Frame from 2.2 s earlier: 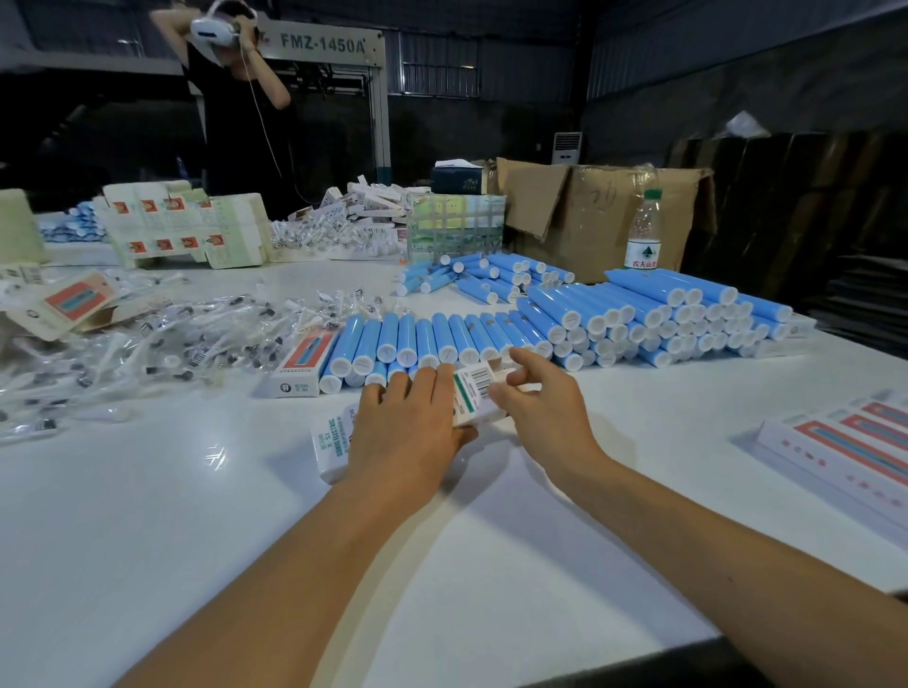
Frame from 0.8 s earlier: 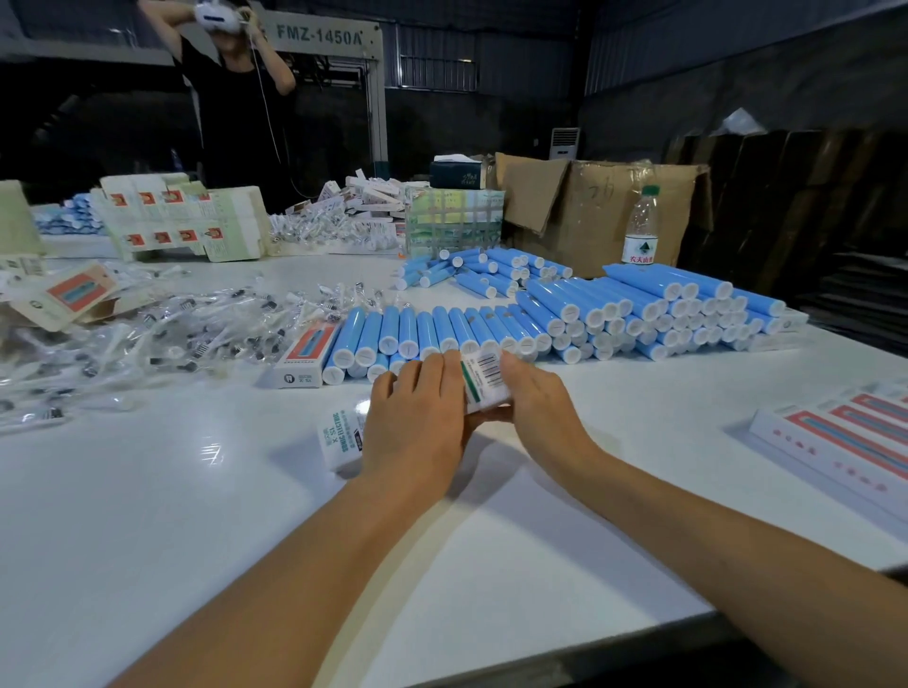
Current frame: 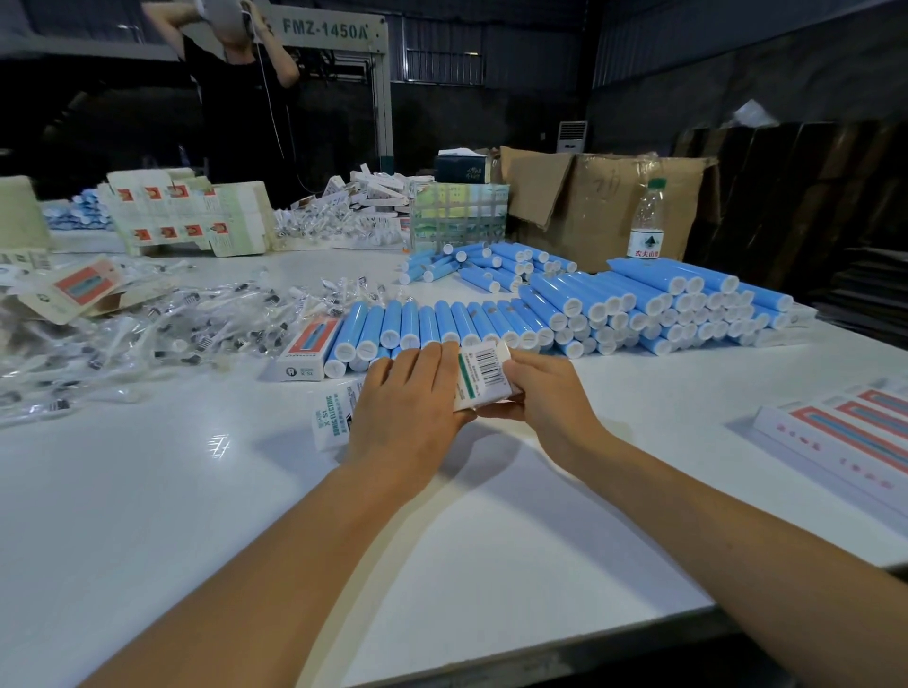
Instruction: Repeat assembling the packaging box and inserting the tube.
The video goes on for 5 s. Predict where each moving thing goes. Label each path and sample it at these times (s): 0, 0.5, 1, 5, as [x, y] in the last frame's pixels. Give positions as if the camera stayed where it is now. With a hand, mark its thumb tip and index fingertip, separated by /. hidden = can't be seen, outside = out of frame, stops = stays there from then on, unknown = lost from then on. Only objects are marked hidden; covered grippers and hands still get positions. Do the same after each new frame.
left hand: [460, 428]/[431, 357] [461, 438]/[437, 366] [473, 386]/[440, 317] unknown
right hand: [503, 369]/[476, 369] [501, 361]/[480, 376] [486, 358]/[471, 341] unknown

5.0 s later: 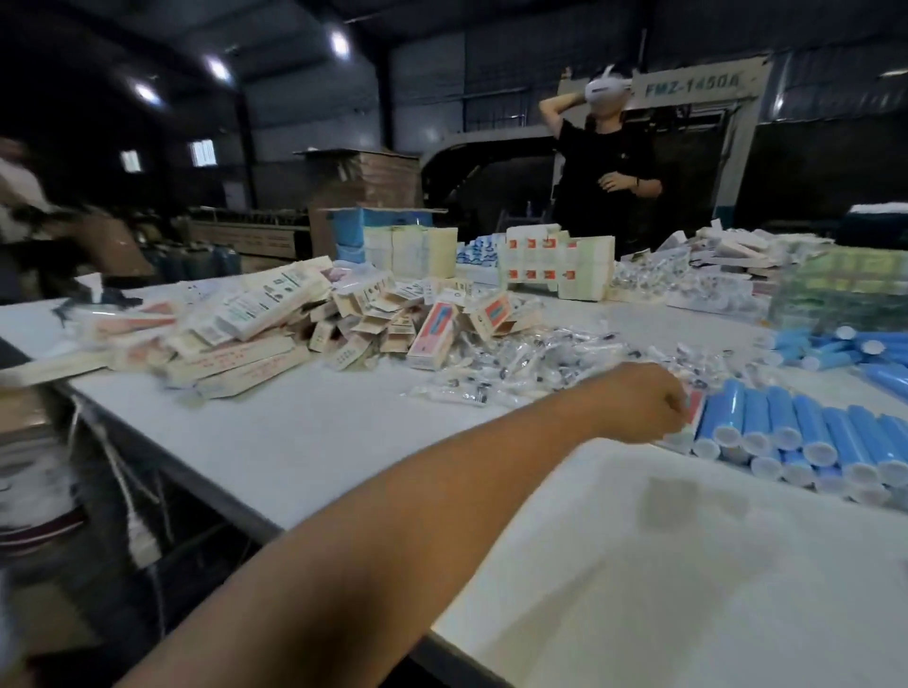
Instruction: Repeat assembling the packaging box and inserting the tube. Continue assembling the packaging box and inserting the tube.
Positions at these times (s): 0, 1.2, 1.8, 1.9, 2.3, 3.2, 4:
white printed carton box: hidden hidden outside outside [869, 544] [813, 570] [807, 547]

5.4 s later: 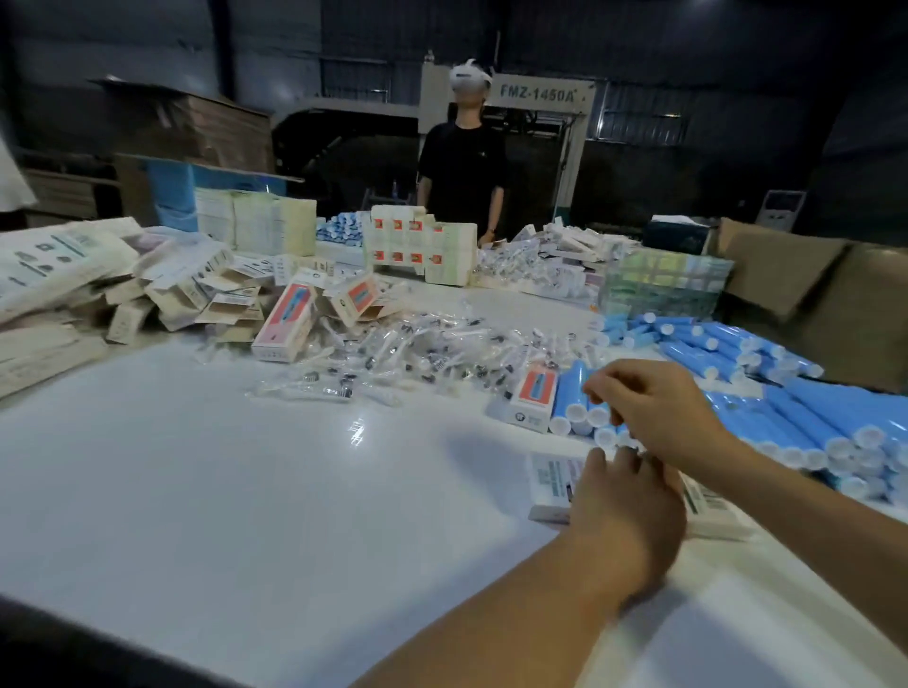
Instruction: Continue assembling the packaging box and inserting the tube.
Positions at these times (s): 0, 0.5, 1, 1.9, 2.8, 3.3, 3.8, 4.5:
white printed carton box: [631, 499] [633, 494] [634, 488] [668, 492] [634, 483] [647, 499] [639, 490] [650, 501]
clear wrapped applicator: hidden [366, 373] [641, 357] hidden hidden hidden hidden hidden
right hand: [590, 375]/[586, 401] [382, 382]/[375, 388] [634, 350]/[627, 298] [785, 447]/[777, 467] [757, 487]/[756, 451] [757, 488]/[738, 486] [759, 473]/[816, 439] [765, 479]/[739, 478]

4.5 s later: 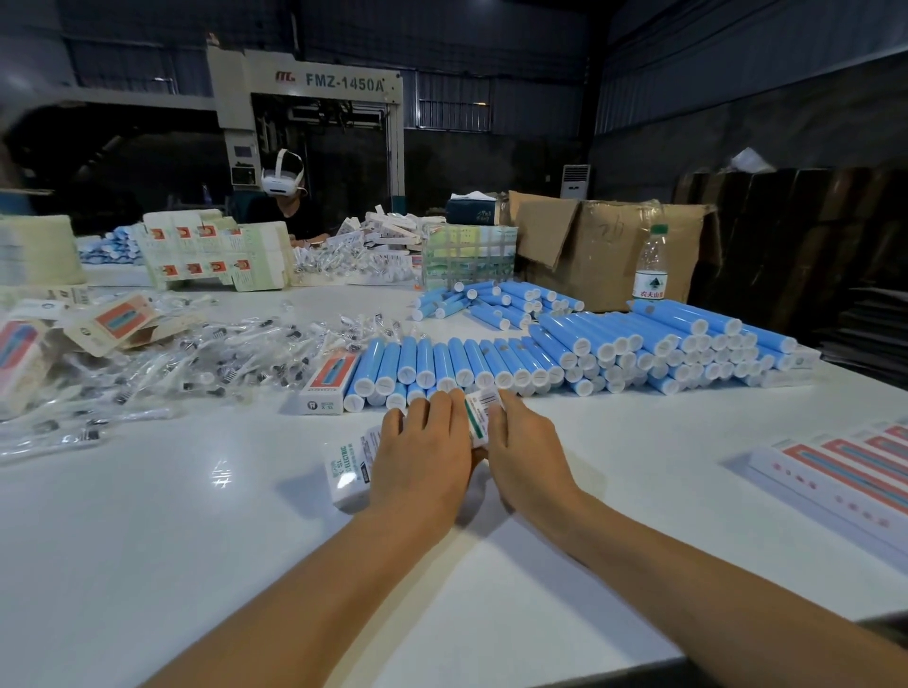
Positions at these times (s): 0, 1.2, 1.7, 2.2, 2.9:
white printed carton box: [414, 445] [409, 444] [406, 451] [409, 455] [417, 392]
left hand: [477, 441]/[452, 377] [471, 438]/[444, 372] [473, 438]/[444, 376] [481, 441]/[453, 377] [435, 351]/[436, 334]
right hand: [492, 399]/[481, 404] [494, 416]/[465, 424] [499, 413]/[500, 430] [495, 413]/[489, 417] [502, 386]/[492, 374]

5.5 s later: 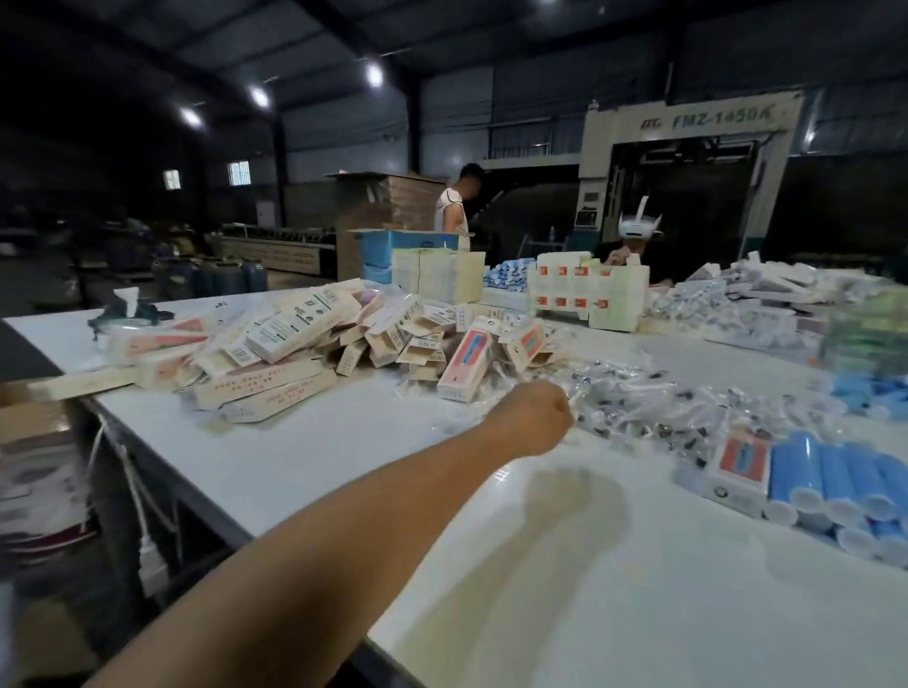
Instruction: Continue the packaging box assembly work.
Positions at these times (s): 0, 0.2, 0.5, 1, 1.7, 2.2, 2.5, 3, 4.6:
white printed carton box: [467, 363] [467, 363] [510, 388] [626, 456] outside outside outside outside outside

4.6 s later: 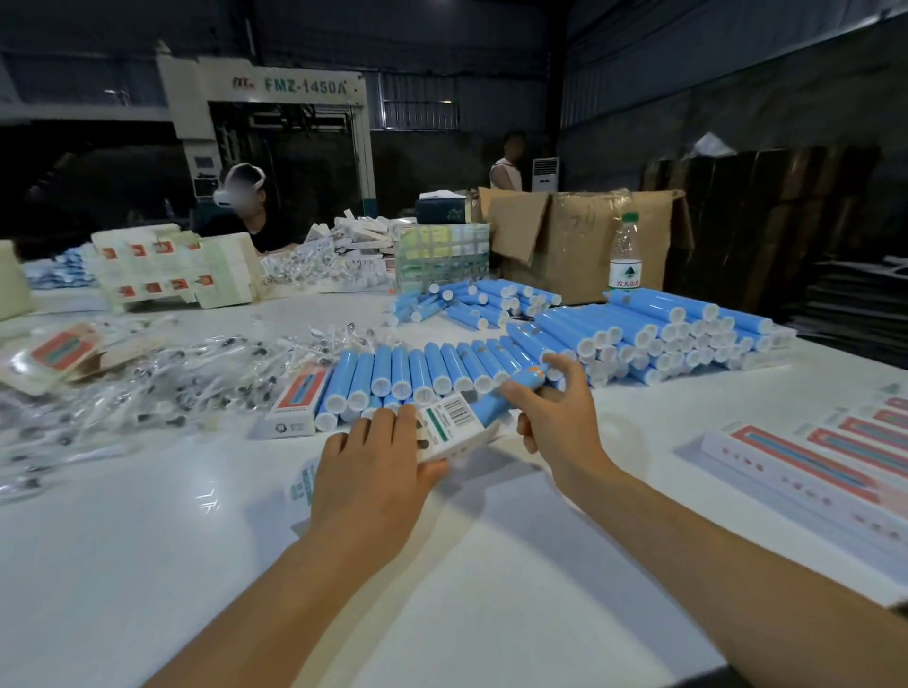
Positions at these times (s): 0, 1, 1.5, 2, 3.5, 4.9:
white printed carton box: [390, 457] hidden hidden hidden [369, 446] [377, 450]

